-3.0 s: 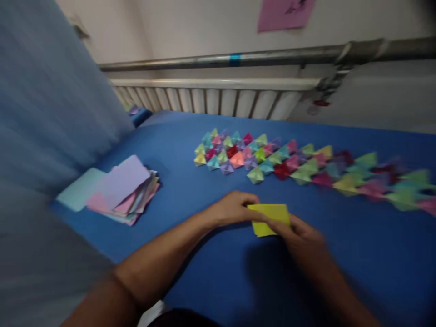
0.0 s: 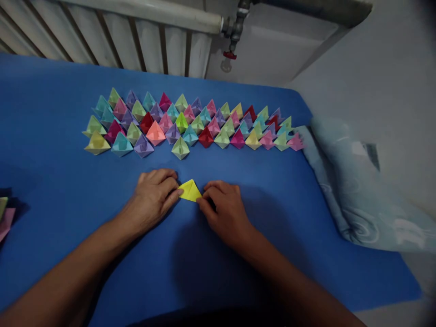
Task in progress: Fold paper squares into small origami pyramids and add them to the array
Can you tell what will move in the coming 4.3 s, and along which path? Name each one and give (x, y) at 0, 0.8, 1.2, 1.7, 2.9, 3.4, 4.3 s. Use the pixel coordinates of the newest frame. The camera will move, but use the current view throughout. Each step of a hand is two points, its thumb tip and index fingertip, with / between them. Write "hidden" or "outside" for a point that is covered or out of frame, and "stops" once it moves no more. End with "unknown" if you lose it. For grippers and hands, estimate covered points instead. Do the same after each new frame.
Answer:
left hand: (181, 188)/(177, 191) (182, 188)/(175, 190) (181, 189)/(189, 188) (183, 189)/(189, 186) (182, 208)/(189, 201) (182, 205)/(186, 202) (189, 197)/(192, 192)
right hand: (200, 196)/(202, 203) (200, 196)/(205, 204) (207, 198)/(208, 203) (193, 204)/(186, 192) (193, 207)/(186, 192) (192, 198)/(190, 182) (206, 195)/(200, 188)

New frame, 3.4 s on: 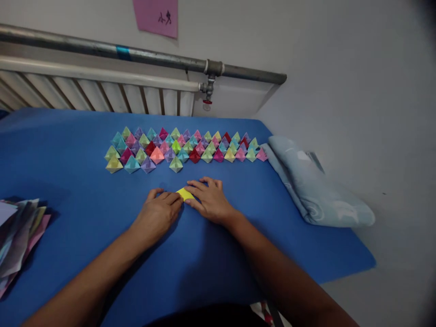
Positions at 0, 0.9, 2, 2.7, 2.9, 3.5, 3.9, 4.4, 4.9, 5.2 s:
yellow origami paper: (185, 194) (189, 195) (188, 192) (180, 187) (179, 188) (176, 192) (178, 194) (185, 196) (184, 191) (180, 193)
left hand: (180, 204)/(183, 204) (185, 198)/(187, 196) (184, 196)/(186, 193) (179, 188)/(184, 187) (183, 191)/(184, 187) (178, 193)/(176, 194) (180, 194)/(179, 199) (182, 194)/(181, 190) (180, 192)/(180, 189) (183, 192)/(176, 185)
right hand: (187, 199)/(185, 188) (197, 195)/(192, 191) (194, 198)/(190, 194) (197, 182)/(193, 179) (193, 186)/(189, 185) (193, 191)/(191, 191) (182, 198)/(178, 193) (192, 192)/(182, 187) (193, 190)/(184, 189) (186, 193)/(186, 191)

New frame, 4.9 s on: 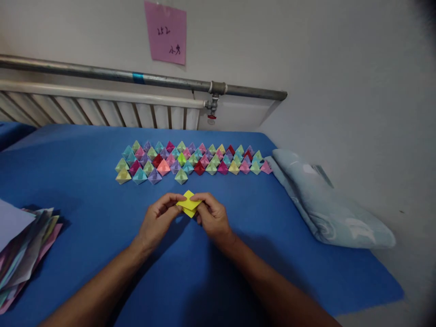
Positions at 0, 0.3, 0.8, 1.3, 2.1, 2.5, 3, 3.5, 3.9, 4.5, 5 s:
yellow origami paper: (189, 203) (185, 205) (183, 220) (178, 210) (177, 208) (177, 212) (179, 224) (184, 229) (185, 227) stops
left hand: (184, 205)/(184, 201) (188, 205)/(181, 197) (188, 203)/(186, 206) (179, 195)/(176, 201) (180, 198)/(173, 207) (182, 201)/(174, 209) (185, 208)/(180, 215) (184, 213)/(186, 215) (180, 224)/(185, 226) (179, 233)/(185, 227) (179, 228)/(183, 225)
right hand: (197, 202)/(189, 202) (190, 205)/(190, 203) (183, 210)/(189, 214) (180, 217)/(185, 224) (177, 218)/(180, 224) (176, 219)/(179, 218) (184, 221)/(183, 213) (191, 224)/(183, 222) (191, 226)/(187, 224) (192, 233)/(190, 228) (193, 227)/(192, 229)

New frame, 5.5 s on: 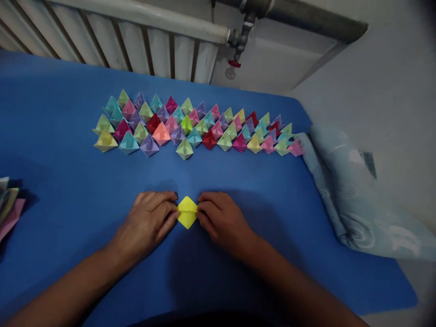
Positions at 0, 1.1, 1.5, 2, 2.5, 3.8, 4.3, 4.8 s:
yellow origami paper: (187, 212) (186, 212) (186, 212) (187, 213) (186, 213) (200, 212) (196, 202) (189, 209)
left hand: (178, 211)/(177, 211) (179, 205)/(173, 208) (179, 205)/(173, 207) (175, 229)/(192, 215) (166, 234)/(185, 217) (209, 218)/(190, 208) (189, 204)/(191, 208) (183, 215)/(189, 210)
right hand: (198, 211)/(195, 212) (198, 205)/(196, 208) (198, 205)/(198, 209) (196, 205)/(197, 207) (200, 205)/(200, 208) (201, 217)/(202, 219) (202, 204)/(197, 201) (199, 213)/(188, 210)

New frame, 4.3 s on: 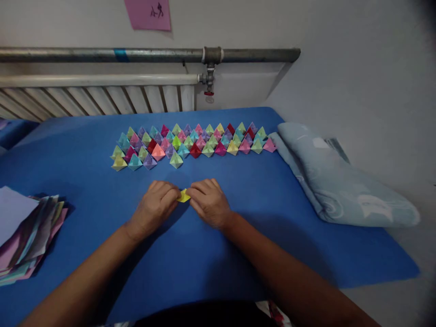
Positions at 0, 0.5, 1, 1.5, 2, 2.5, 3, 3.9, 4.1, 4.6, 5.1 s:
left hand: (177, 195)/(180, 199) (176, 207)/(181, 204) (175, 205)/(184, 204) (177, 206)/(186, 202) (178, 205)/(186, 202) (181, 198)/(182, 201) (182, 198)/(180, 200) (179, 199)/(176, 194) (171, 199)/(170, 192) (178, 214)/(182, 204) (179, 217)/(180, 203)
right hand: (189, 196)/(185, 196) (189, 206)/(181, 205) (190, 206)/(182, 205) (191, 204)/(188, 208) (191, 203)/(190, 206) (190, 199)/(191, 204) (191, 201)/(192, 204) (184, 201)/(186, 205) (185, 202)/(186, 205) (186, 203)/(185, 204) (191, 214)/(187, 203)

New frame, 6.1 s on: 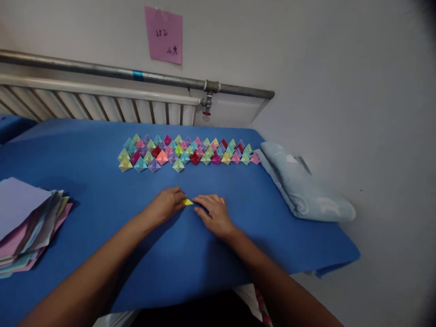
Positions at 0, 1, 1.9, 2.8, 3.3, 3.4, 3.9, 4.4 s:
yellow origami paper: (187, 202) (177, 188) (178, 185) (181, 189) (182, 190) (183, 190) stops
left hand: (183, 201)/(188, 202) (176, 188)/(178, 189) (176, 183)/(175, 182) (183, 191)/(180, 181) (183, 194)/(177, 202) (183, 194)/(176, 203) (183, 196)/(174, 205) (179, 194)/(179, 201)
right hand: (195, 206)/(191, 199) (177, 187)/(179, 183) (183, 185)/(180, 185) (182, 185)/(184, 189) (179, 186)/(182, 192) (181, 185)/(184, 193) (179, 190)/(182, 195) (178, 192)/(178, 194)

